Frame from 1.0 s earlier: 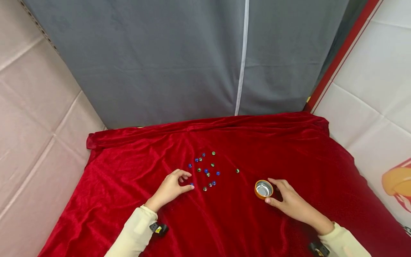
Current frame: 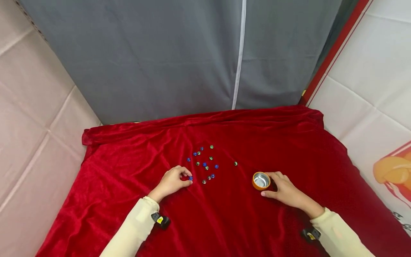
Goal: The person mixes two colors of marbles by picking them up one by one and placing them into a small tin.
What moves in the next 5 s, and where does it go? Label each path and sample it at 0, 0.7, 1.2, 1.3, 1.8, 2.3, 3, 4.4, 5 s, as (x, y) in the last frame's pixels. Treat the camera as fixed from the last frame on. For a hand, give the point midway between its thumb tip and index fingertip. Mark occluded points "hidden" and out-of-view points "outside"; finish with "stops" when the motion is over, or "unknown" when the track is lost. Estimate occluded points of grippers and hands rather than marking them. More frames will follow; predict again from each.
blue glass marble: (191, 178) (191, 179) (194, 176) (198, 175) (217, 172) (234, 173) (253, 175) (261, 179) (261, 179)
left hand: (191, 182) (190, 182) (194, 179) (198, 179) (217, 176) (234, 177) (255, 178) (253, 179) (236, 174)

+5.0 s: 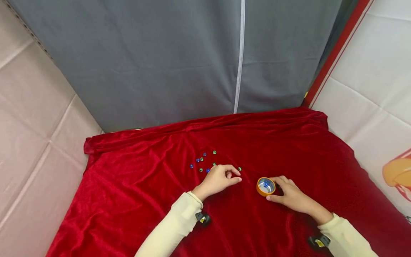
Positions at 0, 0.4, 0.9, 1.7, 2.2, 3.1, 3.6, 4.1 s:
blue glass marble: (191, 166) (191, 166) (191, 166) (191, 166) (190, 165) (195, 162) (214, 161) (239, 168)
left hand: (241, 180) (223, 174) (204, 167) (194, 169) (191, 167) (196, 164) (215, 163) (241, 170)

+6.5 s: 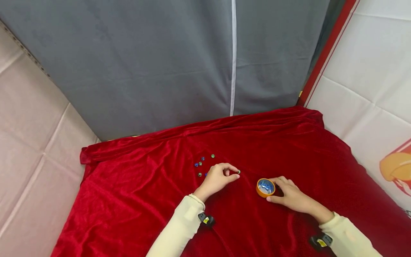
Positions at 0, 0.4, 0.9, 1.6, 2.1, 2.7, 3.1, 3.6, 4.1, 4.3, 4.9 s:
green glass marble: (200, 174) (200, 174) (200, 174) (200, 174) (200, 174) (200, 174) (200, 174) (200, 174) (202, 174) (209, 173) (233, 174)
left hand: (239, 175) (228, 171) (217, 169) (206, 167) (203, 171) (202, 175) (202, 176) (201, 177) (205, 176) (211, 176) (235, 177)

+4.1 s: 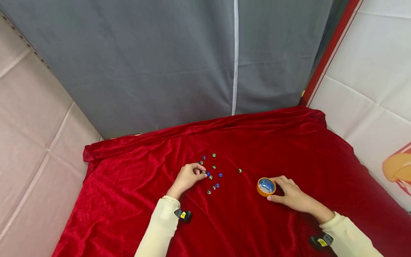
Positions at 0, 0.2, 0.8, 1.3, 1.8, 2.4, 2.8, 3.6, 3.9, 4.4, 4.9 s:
green glass marble: (203, 172) (210, 171) (233, 173) (250, 175) (261, 179) (264, 183) stops
left hand: (206, 175) (212, 175) (236, 176) (254, 179) (264, 182) (266, 184) (263, 182) (244, 174) (238, 171) (225, 163) (214, 161)

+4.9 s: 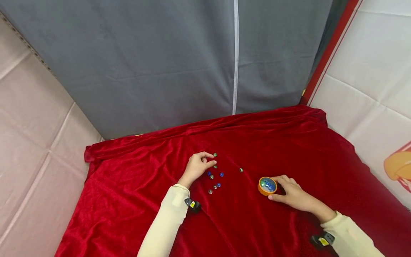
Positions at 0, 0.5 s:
left hand: (215, 160) (205, 159)

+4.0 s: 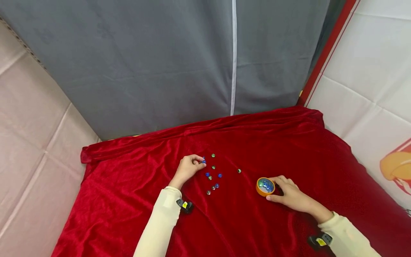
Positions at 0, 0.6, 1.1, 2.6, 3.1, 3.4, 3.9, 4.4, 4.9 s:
blue glass marble: (204, 162) (229, 165) (248, 173) hidden hidden hidden hidden hidden hidden
left hand: (205, 164) (230, 167) (249, 175) (259, 183) (246, 177) (233, 170) (219, 163) (210, 159) (204, 160)

